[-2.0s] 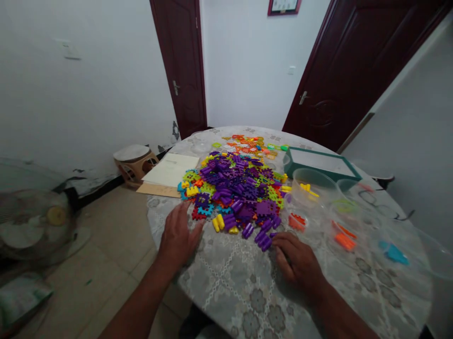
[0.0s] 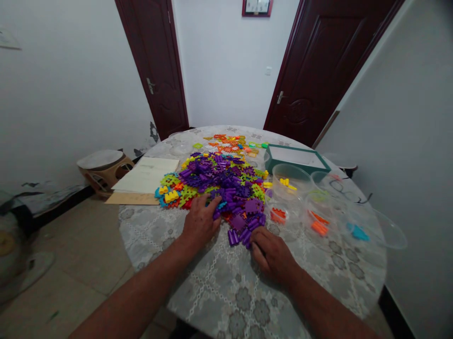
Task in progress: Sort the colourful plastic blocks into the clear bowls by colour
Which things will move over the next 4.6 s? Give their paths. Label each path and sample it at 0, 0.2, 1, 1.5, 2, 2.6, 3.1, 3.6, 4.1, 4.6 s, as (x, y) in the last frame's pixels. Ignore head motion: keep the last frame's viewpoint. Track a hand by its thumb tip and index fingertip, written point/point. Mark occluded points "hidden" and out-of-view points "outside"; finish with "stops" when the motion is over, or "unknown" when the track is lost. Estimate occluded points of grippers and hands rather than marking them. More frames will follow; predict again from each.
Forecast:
yellow ribbed block: hidden hidden (208, 224) (193, 211) (186, 197) (208, 214) (207, 212) (210, 214) stops
yellow square toothed plate: hidden hidden hidden hidden (215, 174) (242, 192) (253, 191) (280, 185) stops
small purple lattice piece: hidden hidden hidden hidden hidden hidden hidden (239, 188) (243, 196) (252, 193)
orange toothed square: hidden hidden hidden (210, 184) (205, 169) (229, 187) (229, 185) (233, 189) (237, 194) (236, 192)
blue toothed triangle: hidden hidden hidden hidden (198, 170) (224, 187) (221, 184) (225, 187) (227, 194) (227, 192)
red toothed square: hidden hidden hidden (204, 203) (199, 194) (221, 212) (218, 209) (220, 214) (223, 219) (223, 218)
left hand: (217, 215)/(222, 198) (218, 214)/(222, 199) (211, 200)/(218, 191) (200, 186)/(200, 177) (199, 170)/(200, 168) (228, 185)/(228, 184) (225, 187)/(221, 184) (230, 190)/(227, 188) (238, 191)/(240, 189) (235, 191)/(238, 189)
right hand: (255, 246)/(250, 249) (255, 246)/(250, 248) (255, 246)/(250, 248) (255, 246)/(250, 248) (254, 246)/(250, 248) (255, 192)/(252, 183) (264, 189)/(260, 187) (296, 180)/(294, 174) (251, 197)/(248, 191) (260, 194)/(258, 189)

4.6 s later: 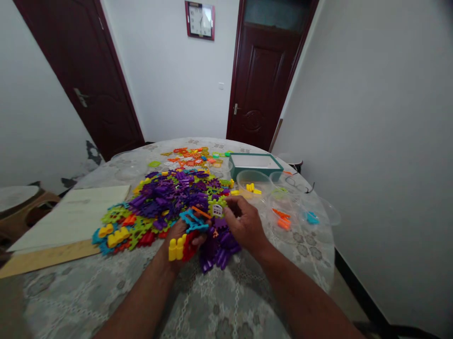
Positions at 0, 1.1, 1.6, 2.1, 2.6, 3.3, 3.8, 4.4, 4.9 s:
yellow ribbed block: (177, 249) hidden (183, 250) (180, 249) (179, 249) (180, 250) (181, 251) (186, 260) (183, 253)
orange toothed square: (202, 213) hidden (209, 215) (236, 195) (260, 187) (258, 199) (257, 199) hidden hidden
small purple toothed frame: hidden hidden hidden hidden hidden hidden hidden (215, 222) (233, 212)
blue toothed triangle: (191, 216) hidden (199, 218) (196, 218) (195, 217) (195, 218) (196, 219) (209, 225) (204, 217)
blue toothed square frame: (188, 219) hidden (197, 221) (194, 220) (192, 221) (193, 222) (194, 223) (203, 230) (199, 222)
red toothed square: (190, 247) hidden (193, 251) (191, 249) (190, 249) (191, 249) (191, 250) (196, 261) (193, 254)
blue toothed lattice square: (197, 228) hidden (203, 232) (201, 230) (201, 230) (201, 231) (202, 232) (209, 242) (204, 234)
right hand: (226, 209)/(224, 204) (259, 190)/(256, 184) (216, 219)/(212, 211) (246, 197)/(242, 194) (270, 186)/(266, 185) (267, 194)/(261, 195) (267, 194)/(261, 192) (218, 219)/(211, 208) (236, 209)/(230, 205)

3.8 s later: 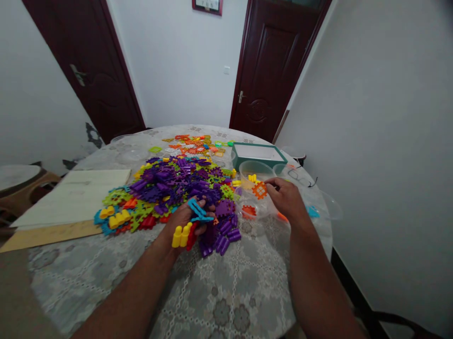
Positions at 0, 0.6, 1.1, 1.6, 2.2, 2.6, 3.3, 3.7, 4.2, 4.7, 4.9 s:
yellow ribbed block: (181, 236) (187, 245) (183, 239) (180, 238) (179, 240) (177, 238) (177, 238) (178, 238) (176, 234) (176, 231) (178, 229)
orange toothed square: (260, 190) hidden hidden (249, 212) stops
small purple toothed frame: hidden (217, 210) (235, 202) (243, 152) hidden hidden hidden hidden hidden hidden hidden
blue toothed triangle: (197, 206) (210, 213) (206, 205) (202, 198) (205, 193) (233, 173) hidden hidden hidden hidden hidden
blue toothed square frame: (195, 210) (204, 218) (201, 210) (197, 204) (199, 209) (197, 207) (193, 205) (211, 194) (241, 164) hidden hidden
red toothed square: (192, 236) (196, 247) (193, 240) (191, 238) (189, 242) (188, 239) (189, 238) (188, 239) (186, 234) (186, 231) (188, 228)
blue toothed lattice square: (202, 219) (210, 230) (204, 222) (200, 219) (199, 222) (198, 220) (193, 220) (199, 220) (195, 215) (192, 211) (194, 209)
left hand: (208, 202)/(205, 201) (214, 209)/(214, 208) (210, 207)/(210, 204) (204, 202)/(206, 202) (205, 202)/(209, 202) (200, 204)/(205, 200) (200, 208)/(203, 204) (201, 202)/(206, 201) (195, 198)/(200, 199) (188, 194)/(194, 197) (186, 192)/(190, 198)
right hand: (270, 185)/(264, 184) (220, 208)/(213, 196) (239, 199)/(232, 194) (253, 149)/(253, 145) (212, 196)/(210, 197) (237, 169)/(238, 174) (196, 213)/(194, 211) (217, 191)/(219, 199) (245, 165)/(242, 164) (207, 208)/(203, 196) (175, 250)/(172, 221)

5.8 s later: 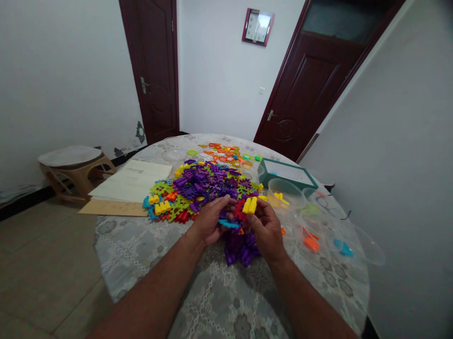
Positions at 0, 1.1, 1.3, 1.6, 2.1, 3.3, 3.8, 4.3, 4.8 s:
yellow ribbed block: (250, 205) (280, 195) stops
red toothed square: (240, 210) (237, 206) (240, 208) (244, 213) (283, 211) hidden hidden hidden (276, 225)
blue toothed lattice square: (229, 224) (231, 222) (233, 224) (236, 227) (233, 221) (246, 216) (249, 215) (263, 206) (265, 208)
purple ribbed block: hidden hidden hidden hidden (225, 215) (224, 213) (232, 206) (232, 202) (233, 207)
left hand: (232, 197)/(235, 203) (237, 202)/(232, 202) (240, 205)/(237, 207) (245, 209)/(241, 209) (235, 201)/(238, 203) (229, 199)/(237, 203) (236, 208)/(237, 195) (237, 201)/(234, 197) (236, 204)/(233, 200)
right hand: (248, 214)/(251, 202) (297, 192)/(299, 182) (273, 202)/(269, 193) (255, 211)/(250, 206) (295, 210)/(290, 208) (255, 218)/(255, 206) (258, 218)/(256, 206) (272, 210)/(271, 200) (275, 212)/(271, 206)

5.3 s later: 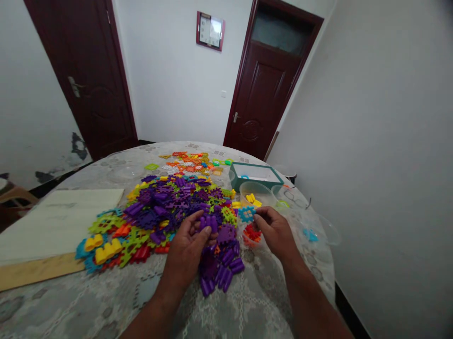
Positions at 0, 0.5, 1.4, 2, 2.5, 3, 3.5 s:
blue toothed lattice square: (246, 215) (255, 165) hidden hidden hidden hidden hidden
purple ribbed block: (209, 224) (210, 224) (244, 219) (245, 214) (259, 201) (262, 199) (265, 202)
left hand: (211, 225)/(204, 213) (211, 225)/(209, 217) (214, 231)/(213, 227) (205, 245)/(211, 235) (207, 239)/(214, 229) (208, 233)/(211, 220) (209, 227)/(205, 216)
right hand: (254, 216)/(253, 216) (264, 173)/(262, 168) (250, 218)/(244, 214) (251, 212)/(245, 210) (264, 202)/(261, 199) (268, 201)/(267, 191) (269, 203)/(266, 195)

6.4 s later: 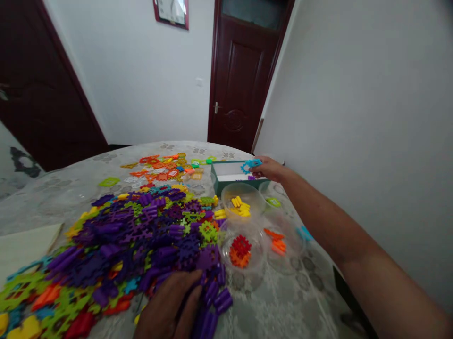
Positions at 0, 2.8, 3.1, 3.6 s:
green box with white interior: (241, 175) (239, 172) (244, 165) (245, 162)
blue toothed square frame: (250, 167) (237, 182) (240, 173) (240, 173)
right hand: (247, 173)/(251, 168) (252, 183)/(252, 183) (254, 176)/(255, 178) (258, 176)/(259, 179)

